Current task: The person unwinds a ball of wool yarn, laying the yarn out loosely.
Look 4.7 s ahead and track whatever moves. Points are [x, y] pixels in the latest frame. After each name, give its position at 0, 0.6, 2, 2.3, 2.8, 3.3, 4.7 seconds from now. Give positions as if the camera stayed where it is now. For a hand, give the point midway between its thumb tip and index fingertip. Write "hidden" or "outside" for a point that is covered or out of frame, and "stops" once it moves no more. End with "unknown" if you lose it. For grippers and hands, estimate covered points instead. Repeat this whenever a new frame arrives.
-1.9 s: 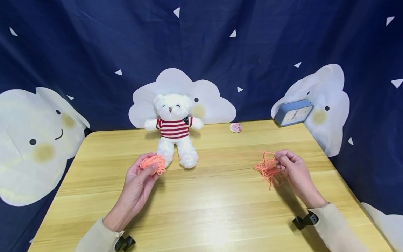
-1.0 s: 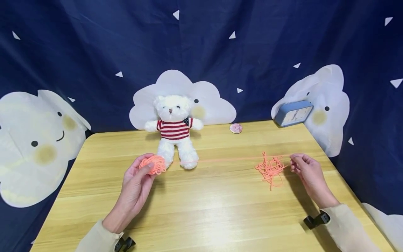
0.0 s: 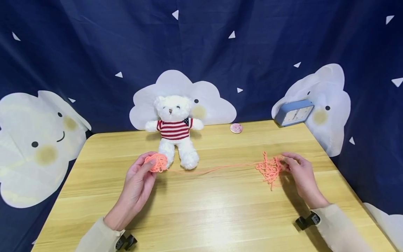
right hand: [280, 156] [216, 168] [239, 155] [247, 155] [263, 159] [279, 159] [280, 163]

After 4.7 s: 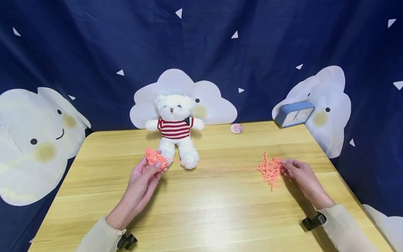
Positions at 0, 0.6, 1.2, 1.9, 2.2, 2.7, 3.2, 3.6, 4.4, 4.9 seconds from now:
ball of orange yarn: [156, 158] [161, 161] [163, 162] [163, 163] [162, 164] [153, 166] [158, 169] [183, 202] [183, 202] [210, 196]
left hand: [156, 157] [162, 159] [165, 157] [166, 160] [165, 160] [160, 161] [159, 160] [164, 164] [187, 181] [206, 195]
right hand: [281, 163] [272, 159] [219, 169] [200, 177] [215, 172] [233, 160] [258, 152] [271, 148] [277, 150] [278, 152]

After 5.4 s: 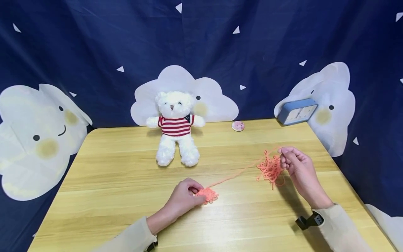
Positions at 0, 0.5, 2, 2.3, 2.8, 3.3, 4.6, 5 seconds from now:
ball of orange yarn: [207, 195] [182, 180] [170, 161] [175, 161] [180, 162] [178, 164] [161, 161] [157, 161]
left hand: [203, 197] [188, 182] [172, 160] [175, 161] [181, 162] [181, 162] [163, 159] [159, 158]
right hand: [281, 151] [291, 153] [263, 152] [238, 156] [203, 169] [213, 169] [289, 146] [296, 148]

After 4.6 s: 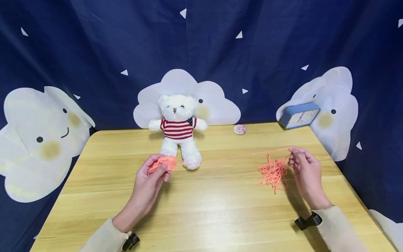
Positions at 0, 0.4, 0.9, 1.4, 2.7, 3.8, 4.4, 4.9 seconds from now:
ball of orange yarn: [164, 163] [160, 163] [163, 163] [167, 162] [172, 167] [157, 165] [156, 163] [161, 162]
left hand: [166, 162] [162, 161] [164, 161] [169, 161] [174, 165] [159, 162] [156, 161] [160, 159]
right hand: [292, 149] [299, 151] [283, 164] [269, 153] [231, 158] [289, 154] [288, 163] [280, 157]

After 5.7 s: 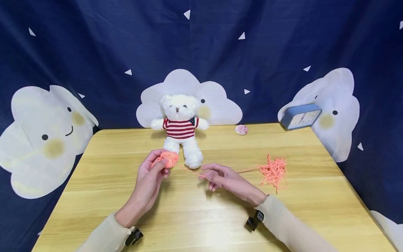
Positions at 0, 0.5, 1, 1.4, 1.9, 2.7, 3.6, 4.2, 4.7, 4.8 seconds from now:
ball of orange yarn: [168, 159] [165, 156] [159, 156] [163, 161] [162, 160] [159, 161] [156, 157] [159, 159] [164, 160] [165, 160]
left hand: [166, 157] [161, 156] [156, 154] [161, 155] [161, 158] [154, 156] [152, 154] [155, 155] [160, 156] [160, 157]
right hand: [204, 174] [220, 178] [247, 172] [263, 164] [265, 163] [284, 160] [288, 163] [279, 158] [227, 168] [217, 170]

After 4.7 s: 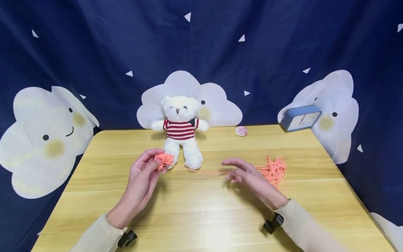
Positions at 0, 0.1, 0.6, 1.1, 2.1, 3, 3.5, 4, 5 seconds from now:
ball of orange yarn: [164, 160] [165, 160] [164, 162] [161, 161] [155, 161] [151, 162] [153, 159] [144, 156] [149, 157]
left hand: [160, 156] [161, 157] [160, 158] [156, 157] [161, 157] [152, 153] [151, 155] [145, 152] [153, 151]
right hand: [227, 168] [216, 171] [202, 179] [225, 171] [258, 156] [286, 155] [293, 159] [290, 163] [271, 156]

